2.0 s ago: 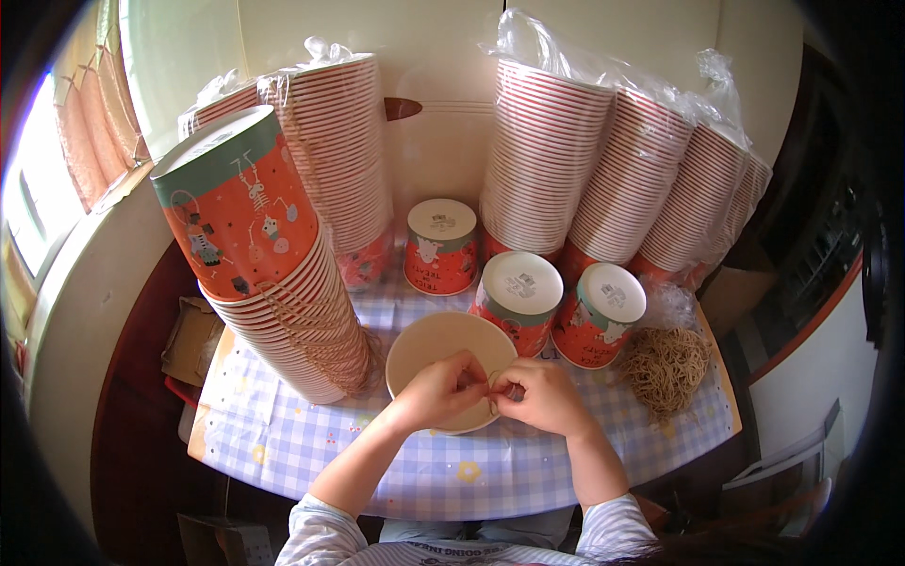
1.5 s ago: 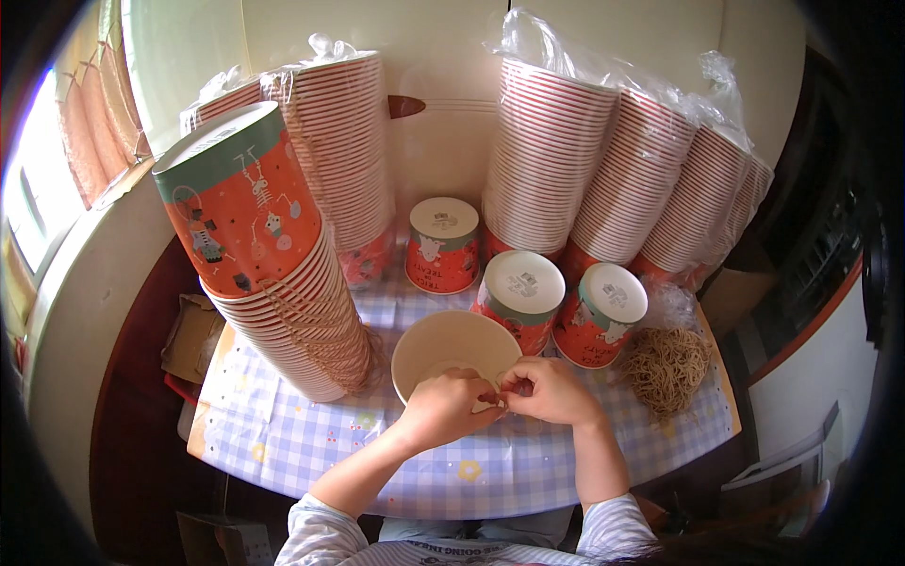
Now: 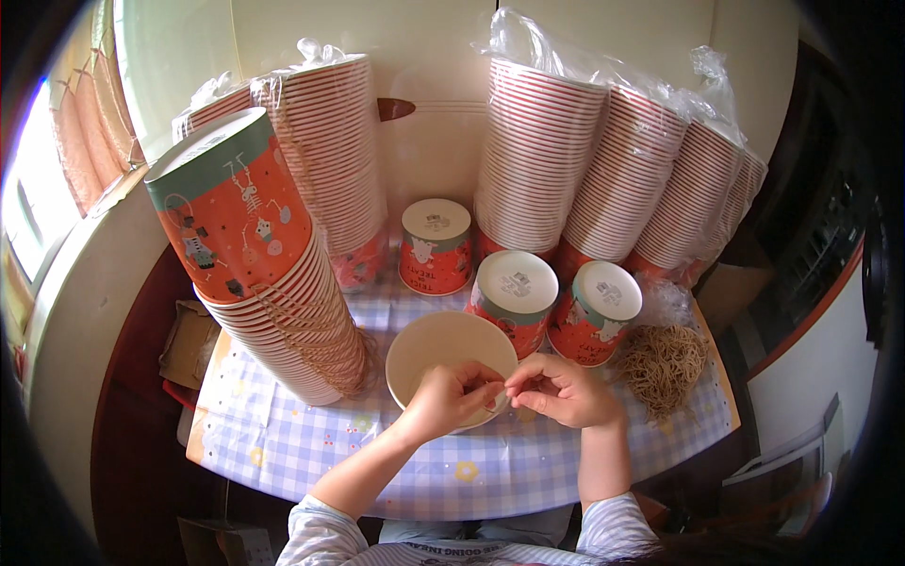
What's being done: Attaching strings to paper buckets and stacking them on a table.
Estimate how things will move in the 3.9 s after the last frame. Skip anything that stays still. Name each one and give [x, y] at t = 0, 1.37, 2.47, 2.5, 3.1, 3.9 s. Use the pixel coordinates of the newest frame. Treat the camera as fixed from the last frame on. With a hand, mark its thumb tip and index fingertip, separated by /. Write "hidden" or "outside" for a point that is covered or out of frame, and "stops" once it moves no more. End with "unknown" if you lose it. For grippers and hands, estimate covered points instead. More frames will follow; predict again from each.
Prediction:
left hand: [497, 386]/[499, 385] [483, 391]/[483, 389] [480, 401]/[480, 391] [480, 401]/[482, 391] stops
right hand: [517, 403]/[509, 391] [497, 421]/[497, 410] [496, 387]/[502, 363] stops

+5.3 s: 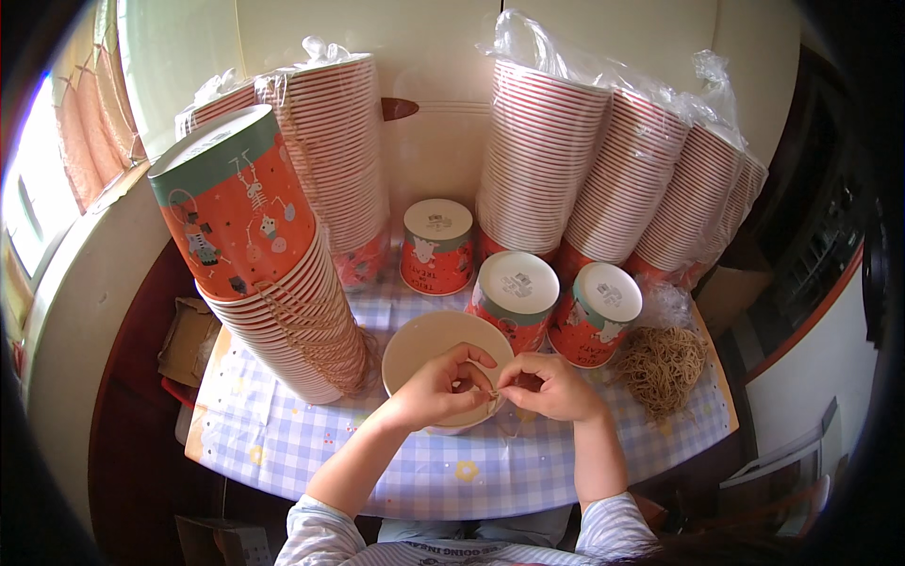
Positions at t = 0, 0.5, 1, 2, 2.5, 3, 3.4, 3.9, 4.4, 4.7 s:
orange and green paper bucket: [444, 354] [443, 351] [447, 356] [434, 355] [436, 351] [435, 348] [441, 343] [443, 334] [425, 308] [425, 308]
piece of twine: [495, 395] [496, 395] [499, 395] [497, 384] [485, 389] [481, 390] [495, 379] [492, 382] [488, 393] [461, 375]
left hand: [487, 399]/[491, 367] [489, 398]/[493, 362] [495, 398]/[496, 380] [489, 384]/[488, 384] [481, 372]/[480, 364] [475, 367]/[474, 362] [474, 371]/[470, 362] [426, 378]/[425, 370] [453, 363]/[441, 363] [459, 380]/[455, 378]
right hand: [505, 393]/[502, 385] [506, 393]/[503, 384] [503, 389]/[504, 382] [503, 387]/[501, 378] [500, 394]/[497, 386] [497, 401]/[498, 393] [505, 381]/[505, 383] [503, 372]/[501, 371] [486, 380]/[489, 377] [456, 387]/[461, 389]

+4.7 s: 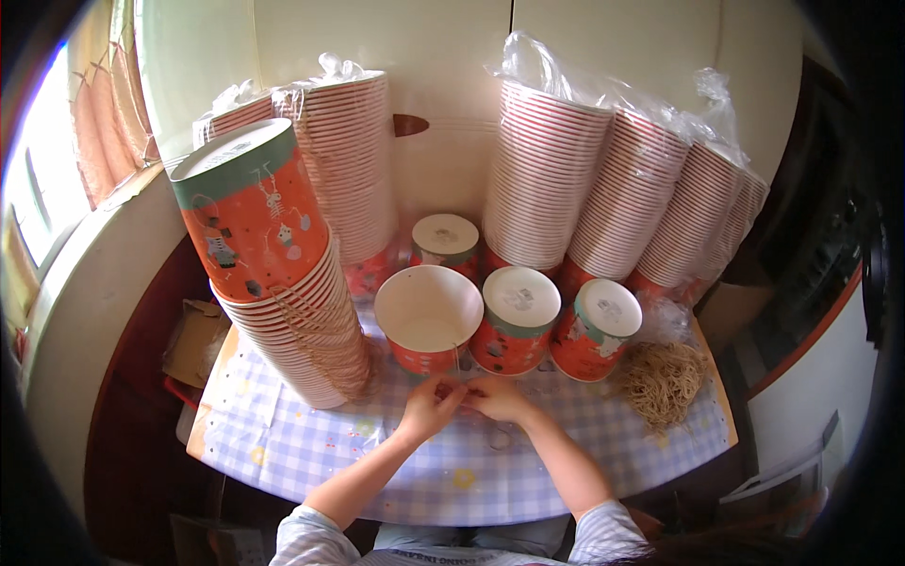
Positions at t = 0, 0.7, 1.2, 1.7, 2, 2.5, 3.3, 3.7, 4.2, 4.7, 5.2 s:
orange and green paper bucket: [428, 320] [428, 320] [428, 320] [432, 326] [432, 330] [429, 323] [434, 329] [440, 336] stops
piece of twine: [464, 385] [456, 395] [456, 397] [441, 420] [434, 429] [434, 427] [431, 438] [426, 438] [425, 438] [425, 438] [423, 466]
left hand: [462, 389]/[458, 387] [451, 400]/[457, 397] [450, 402]/[458, 399] [443, 393]/[450, 391] [442, 393]/[446, 394] [439, 392]/[448, 391] [446, 394]/[449, 392] [433, 391]/[437, 387] [430, 390]/[440, 388] [429, 388]/[440, 388] [403, 381]/[399, 355]
right hand: [459, 397]/[463, 399] [453, 420]/[449, 422] [450, 429]/[453, 434] [439, 459]/[450, 463] [434, 472]/[444, 474] [434, 464]/[442, 466] [429, 469]/[438, 467] [424, 477]/[430, 476] [426, 474]/[431, 472] [427, 481]/[439, 481] [418, 501]/[430, 497]

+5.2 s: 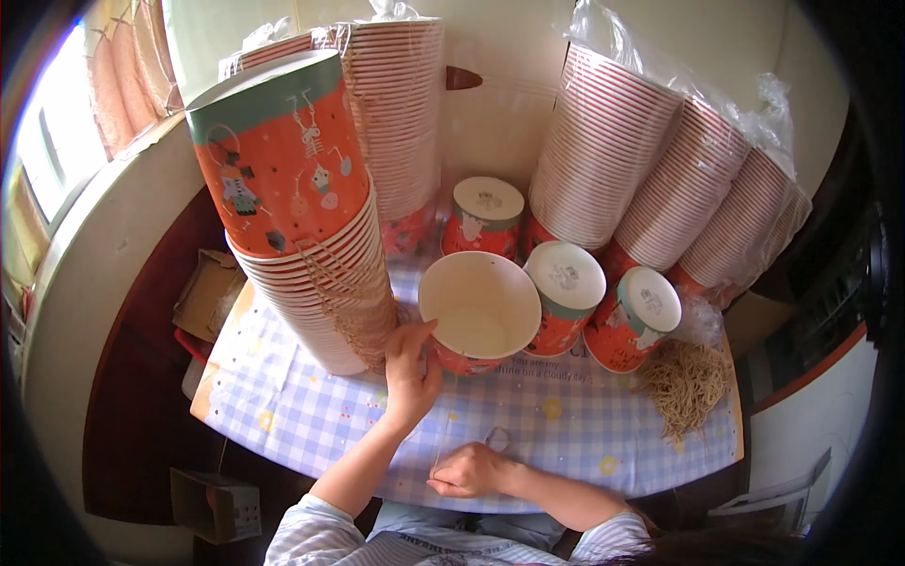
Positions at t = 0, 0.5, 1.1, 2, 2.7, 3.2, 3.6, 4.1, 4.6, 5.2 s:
orange and green paper bucket: [478, 311] [485, 315] [482, 321] [482, 321] [481, 324] [482, 326] [493, 339] [509, 351] [512, 348] [521, 364]
piece of twine: [441, 446] [467, 445] [498, 400] [535, 420] [566, 424] [569, 426] [560, 417] [537, 367] [485, 378] [507, 388]
left hand: [430, 353]/[431, 325] [477, 379]/[485, 369] [486, 403]/[488, 394] [408, 330]/[414, 325] [461, 387]/[466, 375] [536, 456]/[546, 419] [516, 437]/[522, 433] [442, 368]/[446, 364] [399, 342]/[401, 361] [462, 381]/[437, 385]
right hand: [432, 483]/[444, 479] [445, 487]/[444, 502] [534, 405]/[511, 403] [544, 388]/[567, 329] [511, 368]/[500, 360] [514, 371]/[504, 366] [556, 364]/[542, 366] [569, 361]/[555, 355] [472, 402]/[475, 348] [522, 423]/[517, 334]

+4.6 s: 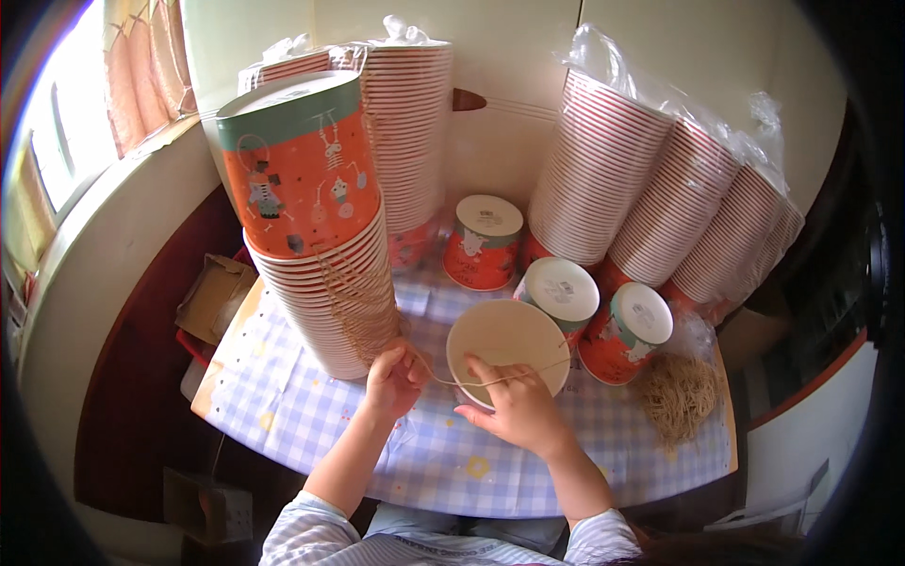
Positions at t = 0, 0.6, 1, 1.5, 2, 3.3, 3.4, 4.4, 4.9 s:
orange and green paper bucket: [506, 354] [515, 368] [518, 369] [516, 368] [520, 369] [528, 374] [528, 374] [530, 374] [537, 374]
piece of twine: [481, 383] [502, 395] [505, 402] [504, 402] [508, 405] [509, 378] [509, 379] [514, 365] [497, 387]
left hand: [400, 347]/[402, 366] [459, 387]/[435, 390] [463, 413]/[432, 409] [463, 415]/[434, 410] [462, 411]/[435, 408] [461, 413]/[437, 407] [461, 414]/[437, 407] [446, 393]/[447, 395] [464, 378]/[469, 381]
right hand: [468, 406]/[472, 354] [516, 428]/[512, 341] [523, 423]/[512, 341] [523, 423]/[510, 402] [516, 426]/[493, 371] [486, 400]/[485, 393] [486, 400]/[485, 392] [495, 385]/[498, 383] [508, 387]/[505, 386]

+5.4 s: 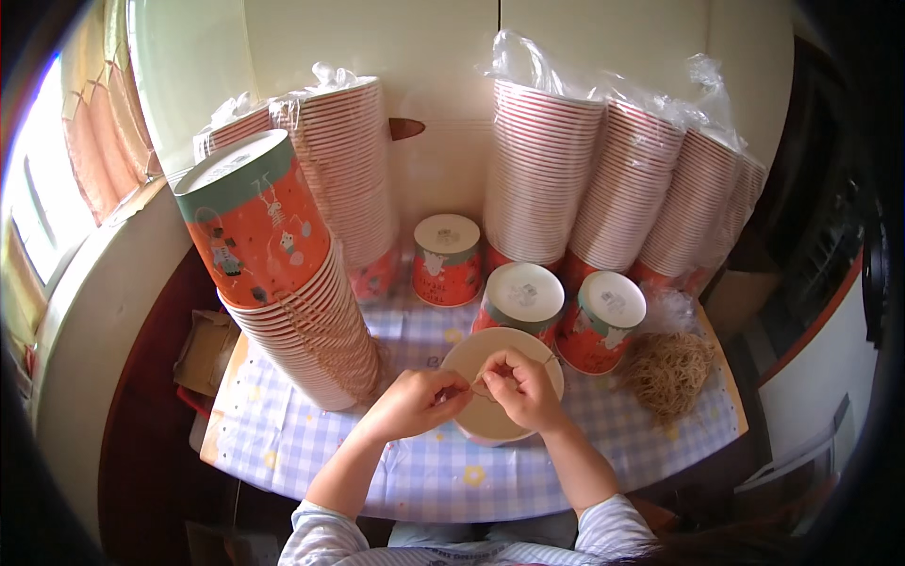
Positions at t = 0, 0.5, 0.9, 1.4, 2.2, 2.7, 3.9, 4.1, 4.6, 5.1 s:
piece of twine: [477, 385] [460, 385] [451, 382] [451, 382] [459, 389] [456, 387] [467, 391] [465, 390] [459, 385] [461, 383]
left hand: [464, 399]/[466, 388] [450, 382]/[456, 380] [450, 385]/[451, 383] [444, 384]/[444, 376] [435, 370]/[434, 362] [457, 399]/[459, 387] [430, 364]/[432, 349] [455, 395]/[462, 366] [449, 395]/[446, 383] [457, 396]/[455, 382]
right hand: [486, 375]/[484, 377] [463, 396]/[466, 380] [464, 394]/[463, 387] [464, 393]/[463, 384] [459, 399]/[464, 391] [464, 389]/[467, 385] [463, 395]/[462, 388] [461, 395]/[461, 388] [465, 392]/[465, 382] [470, 388]/[469, 371]

